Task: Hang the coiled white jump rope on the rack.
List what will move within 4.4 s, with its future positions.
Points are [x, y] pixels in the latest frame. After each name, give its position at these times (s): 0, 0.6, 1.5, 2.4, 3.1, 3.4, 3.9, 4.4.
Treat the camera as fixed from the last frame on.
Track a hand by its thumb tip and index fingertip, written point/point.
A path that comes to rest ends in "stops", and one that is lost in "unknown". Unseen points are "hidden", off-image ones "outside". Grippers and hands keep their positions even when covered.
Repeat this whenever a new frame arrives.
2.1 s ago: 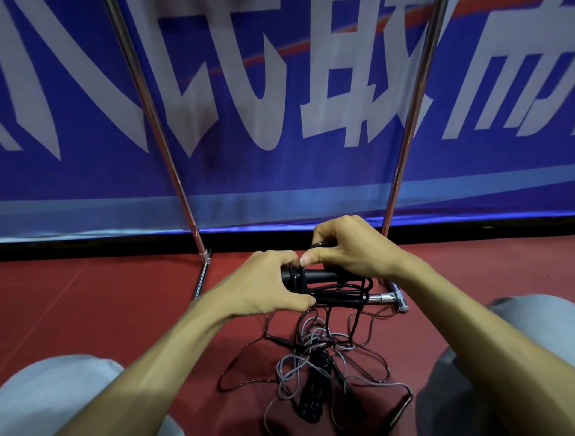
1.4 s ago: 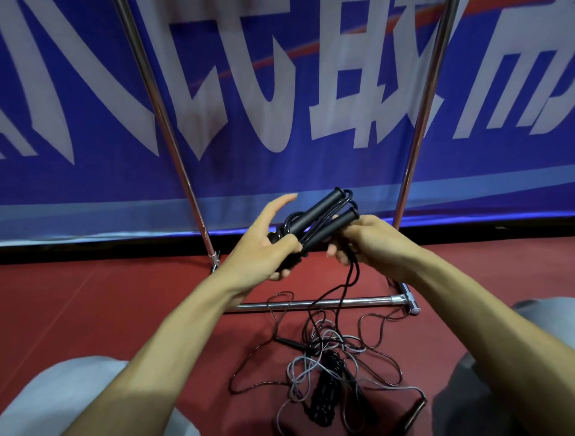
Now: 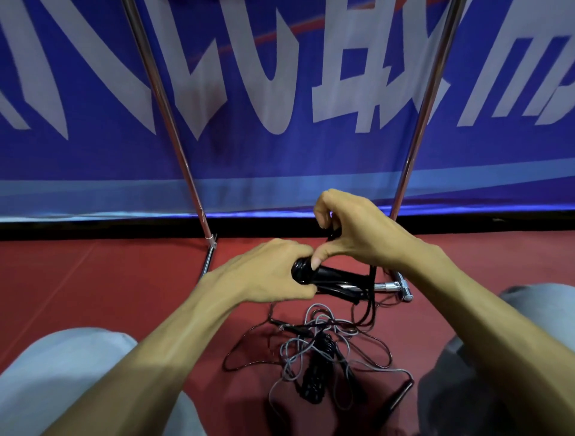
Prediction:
black jump rope with thick cord: [323, 278] [292, 203] [312, 261] [293, 214] [285, 243] [307, 267] [304, 241] [276, 199]
left hand: [315, 286]/[302, 275] [274, 199]/[295, 175] [296, 272]/[306, 245] [286, 218]/[294, 205] [282, 261]/[293, 234] [311, 286]/[305, 255] [297, 260]/[296, 254] [275, 208]/[279, 197]
right hand: [305, 268]/[324, 225] [316, 201]/[315, 231] [307, 240]/[307, 233] [307, 240]/[314, 247] [308, 246]/[289, 243] [299, 253]/[310, 235] [311, 210]/[329, 237] [305, 238]/[331, 255]

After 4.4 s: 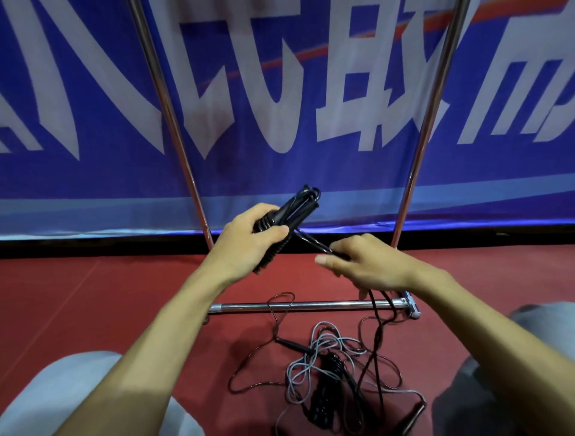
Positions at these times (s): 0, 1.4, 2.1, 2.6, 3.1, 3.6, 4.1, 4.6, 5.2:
black jump rope with thick cord: [286, 218] [308, 238] [286, 244] [328, 272] [317, 236] [293, 235] [310, 264] [316, 254] [300, 231]
left hand: [285, 227]/[289, 217] [318, 244]/[312, 195] [288, 258]/[279, 237] [345, 293]/[327, 262] [327, 250]/[319, 222] [298, 241]/[293, 224] [317, 280]/[320, 250] [335, 264]/[331, 247] [317, 236]/[312, 226]
right hand: [315, 257]/[341, 274] [331, 237]/[323, 236] [308, 275]/[318, 273] [323, 240]/[333, 229] [341, 230]/[338, 243] [322, 280]/[329, 281] [320, 254]/[315, 251] [337, 226]/[336, 231] [319, 256]/[320, 271]

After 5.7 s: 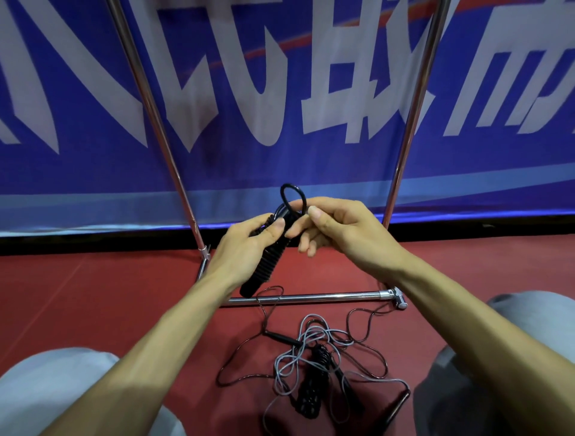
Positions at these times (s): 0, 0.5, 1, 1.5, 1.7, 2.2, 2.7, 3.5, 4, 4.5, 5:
black jump rope with thick cord: [272, 250] [278, 272] [280, 264] [274, 243] [278, 247] [283, 250] [286, 235] [286, 238] [286, 254] [294, 240] [308, 134]
left hand: [285, 217]/[293, 220] [299, 240]/[309, 244] [299, 235]/[309, 238] [280, 212]/[287, 196] [284, 215]/[288, 202] [300, 220]/[304, 214] [304, 230]/[299, 200] [296, 248]/[299, 215] [303, 243]/[303, 227] [305, 242]/[297, 195] [331, 3]/outside
right hand: [310, 212]/[289, 210] [299, 231]/[288, 219] [302, 214]/[314, 197] [303, 211]/[307, 197] [305, 213]/[307, 202] [303, 210]/[310, 219] [304, 214]/[310, 212] [300, 250]/[304, 228] [337, 180]/[349, 194] [331, 193]/[330, 167] outside

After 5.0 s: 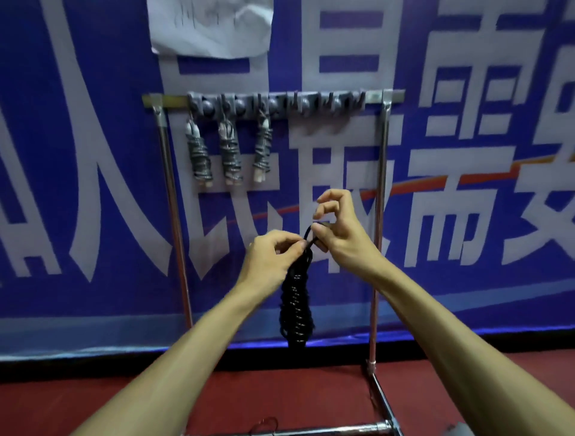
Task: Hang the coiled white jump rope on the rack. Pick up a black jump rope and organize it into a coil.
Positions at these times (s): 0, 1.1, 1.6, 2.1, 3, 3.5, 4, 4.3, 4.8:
black jump rope with thick cord: [296, 297] [303, 153] [296, 158] [296, 158] hidden hidden hidden hidden hidden
black jump rope with thin dark cord: [264, 424] [264, 424] [264, 424] [264, 424] [264, 424] [270, 435] [279, 389] [288, 360] [259, 334]
left hand: [305, 242]/[310, 241] [292, 95]/[293, 102] [287, 123]/[286, 118] [280, 258]/[289, 254] outside outside [280, 398]/[279, 393] [287, 365]/[287, 361] [265, 330]/[259, 326]
right hand: [313, 224]/[316, 203] [301, 98]/[303, 100] [306, 128]/[308, 124] [312, 260]/[313, 254] outside outside [295, 373]/[293, 384] [300, 332]/[295, 346] [273, 364]/[265, 377]

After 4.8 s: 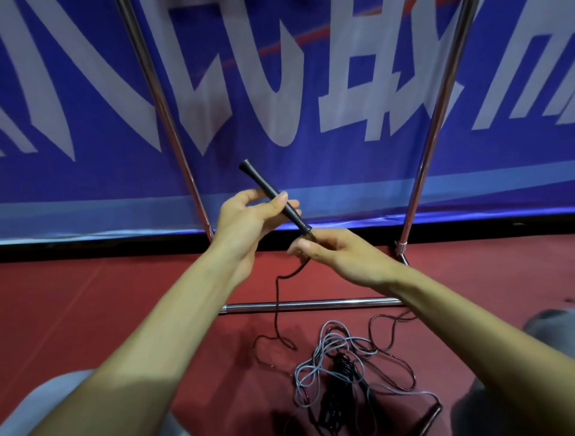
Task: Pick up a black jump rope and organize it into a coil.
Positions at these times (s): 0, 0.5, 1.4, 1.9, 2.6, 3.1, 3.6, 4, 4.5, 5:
black jump rope with thin dark cord: [277, 198] [326, 208] [267, 215] [325, 253] [242, 223] [292, 250] [302, 240] [247, 214] [198, 227] [271, 262]
left hand: [285, 195]/[276, 192] [306, 213]/[303, 230] [283, 206]/[296, 223] [327, 261]/[338, 274] [238, 172]/[258, 180] [316, 239]/[324, 234] [318, 232]/[329, 237] [270, 198]/[280, 198] [199, 196]/[201, 185] [290, 237]/[297, 226]
right hand: [299, 238]/[289, 253] [346, 186]/[336, 212] [358, 208]/[354, 213] [380, 185]/[374, 187] [328, 281]/[324, 290] [355, 197]/[354, 201] [352, 205]/[340, 214] [337, 269]/[334, 284] [372, 280]/[369, 282] [364, 209]/[355, 217]

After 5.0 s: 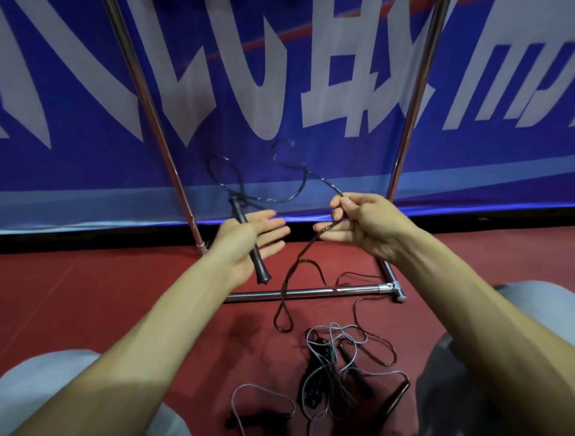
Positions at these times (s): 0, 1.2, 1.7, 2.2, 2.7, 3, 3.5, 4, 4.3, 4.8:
black jump rope with thin dark cord: [252, 245] [182, 216] [235, 246] [307, 261] [314, 266] [267, 240] [239, 226] [316, 261] [312, 255] [234, 227]
left hand: [270, 224]/[277, 214] [175, 183]/[180, 176] [229, 211]/[246, 212] [329, 270]/[348, 271] [329, 271]/[337, 282] [280, 211]/[292, 211] [244, 190]/[251, 186] [339, 272]/[356, 251] [331, 261]/[341, 261] [247, 183]/[249, 183]
right hand: [340, 199]/[331, 206] [345, 266]/[332, 262] [341, 203]/[336, 209] [370, 192]/[364, 179] [358, 185]/[350, 186] [328, 227]/[316, 218] [315, 221]/[313, 228] [359, 182]/[352, 176] [356, 178]/[348, 178] [308, 275]/[297, 272]

